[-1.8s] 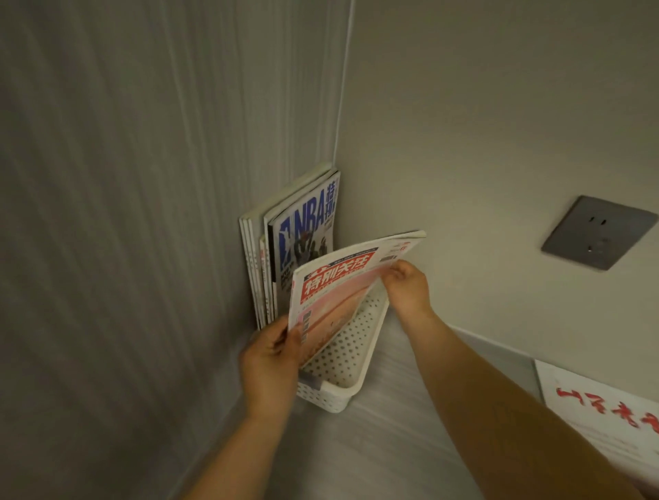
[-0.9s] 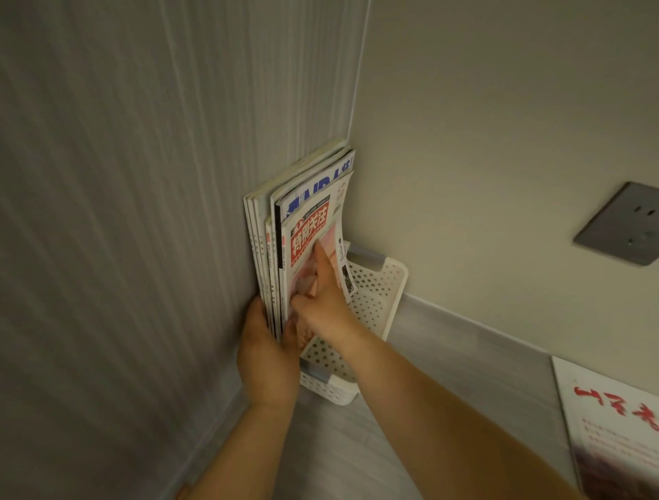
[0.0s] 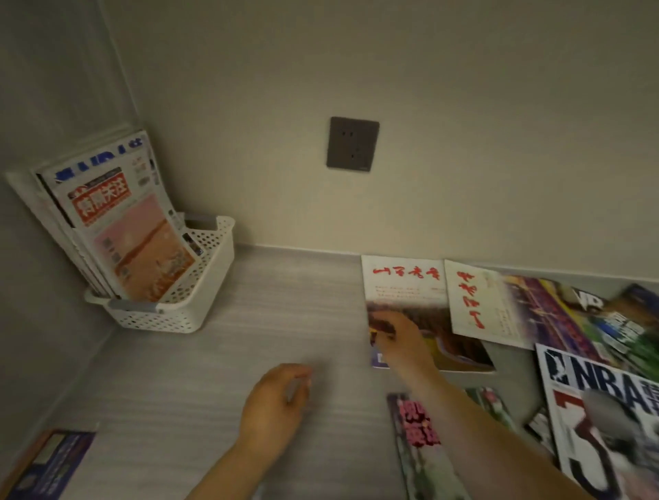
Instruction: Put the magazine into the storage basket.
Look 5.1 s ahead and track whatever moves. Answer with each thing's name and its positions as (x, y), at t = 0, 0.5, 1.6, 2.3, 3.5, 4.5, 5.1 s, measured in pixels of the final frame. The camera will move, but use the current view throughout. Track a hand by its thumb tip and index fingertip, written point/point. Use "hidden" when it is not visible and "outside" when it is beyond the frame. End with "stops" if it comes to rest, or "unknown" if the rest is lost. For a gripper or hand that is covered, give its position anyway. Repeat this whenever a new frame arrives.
magazine with woman and pink title: (432, 459) (473, 488) (328, 306) (175, 222) (152, 240) stops
white NBA magazine with large 3: (610, 433) (610, 433) (610, 433) hidden hidden (625, 474) (645, 467)
left hand: (302, 382)/(310, 371) (436, 441)/(413, 396) (271, 312)/(270, 338) (83, 223)/(92, 241) (177, 288)/(184, 278) (592, 491)/(553, 432) (612, 491)/(607, 446)
right hand: (377, 328)/(367, 314) (487, 437)/(496, 397) (375, 283)/(371, 278) (188, 171)/(191, 175) (198, 241)/(195, 221) outside outside

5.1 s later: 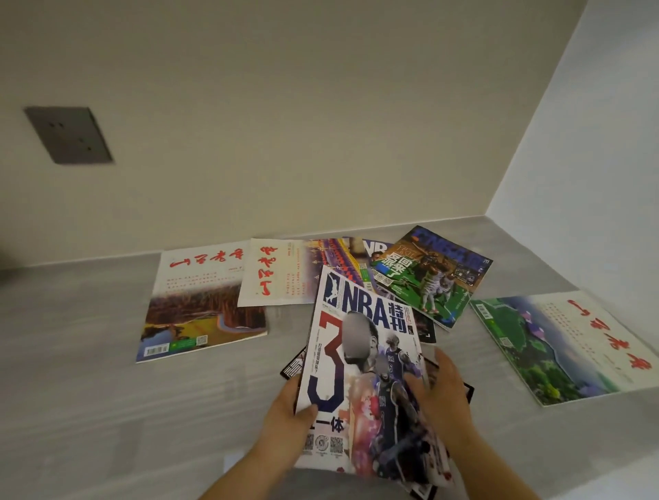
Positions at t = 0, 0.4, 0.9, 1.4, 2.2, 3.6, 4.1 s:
white NBA magazine with large 3: (369, 376) (297, 334) (38, 255) outside outside outside outside
left hand: (313, 407)/(318, 370) (223, 377)/(224, 344) outside outside outside (134, 342)/(125, 322) (161, 316)/(162, 312)
right hand: (401, 370)/(431, 345) (345, 338)/(337, 320) (58, 263)/(39, 242) outside outside (227, 316)/(245, 292) (234, 318)/(251, 293)

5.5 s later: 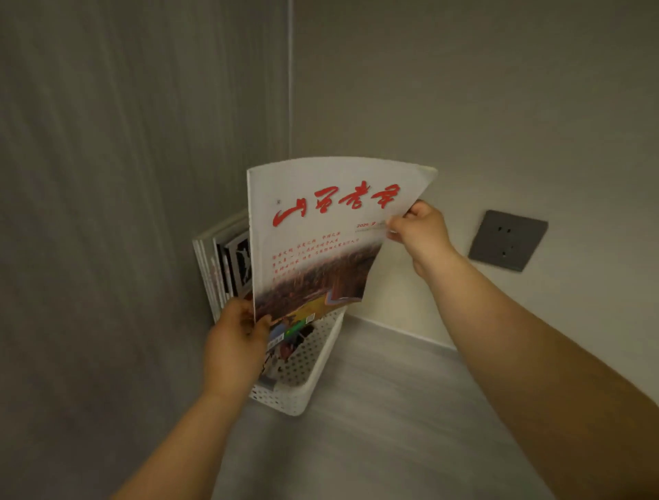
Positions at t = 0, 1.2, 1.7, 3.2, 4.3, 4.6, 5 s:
red calligraphy magazine with autumn landscape: (321, 247) (264, 287) (264, 287) (264, 287) (264, 287) (264, 287) hidden
red calligraphy magazine with purple picture: outside outside outside outside (306, 268) (293, 287) (272, 284)
left hand: (264, 314)/(260, 319) (353, 395)/(355, 411) outside outside (259, 261)/(255, 248) (255, 275)/(249, 264) (250, 308)/(225, 265)
right hand: (389, 224)/(383, 206) (426, 331)/(411, 314) outside outside (329, 261)/(326, 256) (319, 264)/(339, 249) (278, 280)/(289, 259)

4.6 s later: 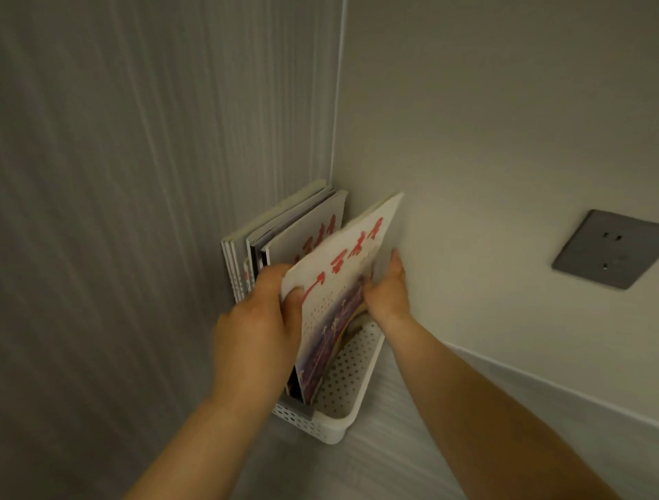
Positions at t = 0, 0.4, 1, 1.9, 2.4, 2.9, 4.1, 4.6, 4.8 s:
red calligraphy magazine with purple picture: (335, 294) (309, 289) (305, 287) hidden hidden hidden (285, 267) stops
NBA magazine with green court cover: outside outside outside outside outside outside outside (395, 259) (368, 244)
left hand: (299, 287)/(291, 272) (287, 322)/(259, 269) (308, 351)/(289, 322) outside outside outside outside (325, 330)/(328, 327) (301, 327)/(305, 327)
right hand: (364, 267)/(386, 249) (317, 284)/(328, 259) (366, 304)/(354, 294) outside unknown

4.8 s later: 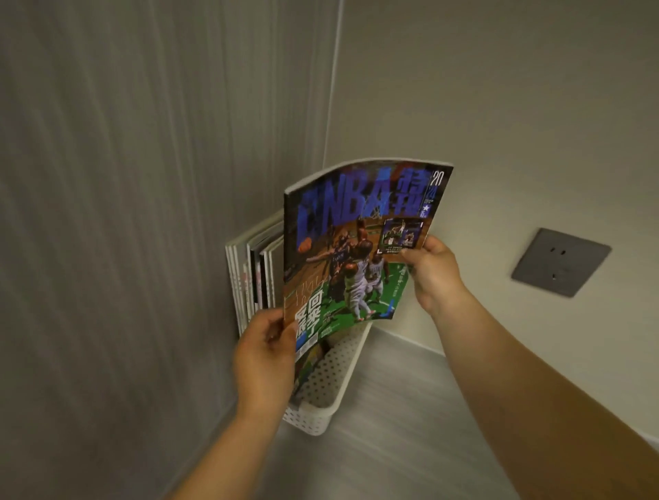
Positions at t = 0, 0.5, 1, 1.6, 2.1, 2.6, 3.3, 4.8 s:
NBA magazine with green court cover: (352, 253) (304, 292) (314, 299) (297, 296) (307, 302) stops
left hand: (292, 324)/(296, 322) (277, 374)/(274, 372) (287, 370)/(280, 367) (284, 366)/(276, 372) (297, 395)/(301, 393) outside outside outside
right hand: (396, 257)/(397, 238) (346, 276)/(341, 259) (330, 291)/(351, 268) (309, 295)/(312, 268) (348, 325)/(338, 311) outside outside outside

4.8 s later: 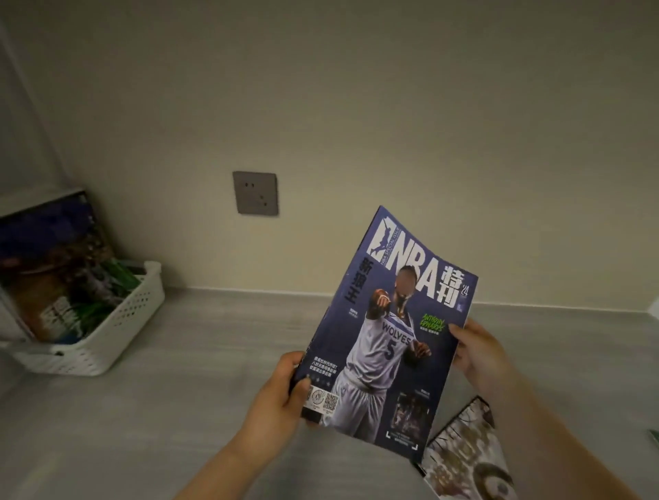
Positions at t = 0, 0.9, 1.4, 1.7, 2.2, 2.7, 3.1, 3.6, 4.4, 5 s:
dark blue NBA magazine: (389, 335) (119, 232) (131, 284) (139, 286) (129, 291) (105, 275) stops
black-bordered magazine with girl and reaching hands: (479, 469) (479, 469) (479, 469) (479, 469) (479, 469) (479, 469) (479, 469) outside (488, 462) (223, 333)
left hand: (308, 376)/(313, 365) (0, 300)/outside (35, 346)/(22, 343) (39, 337)/(22, 341) (41, 336)/(25, 339) (135, 387)/(134, 377) (344, 442)/(351, 433) (460, 492)/(413, 437) (408, 381)/(406, 385) (166, 350)/(138, 360)
right hand: (444, 326)/(436, 314) (110, 183)/(101, 173) (109, 232)/(111, 227) (113, 233)/(117, 226) (52, 255)/(75, 247) (196, 306)/(197, 303) (458, 384)/(452, 378) (540, 477)/(542, 442) (501, 412)/(491, 406) (266, 292)/(254, 284)

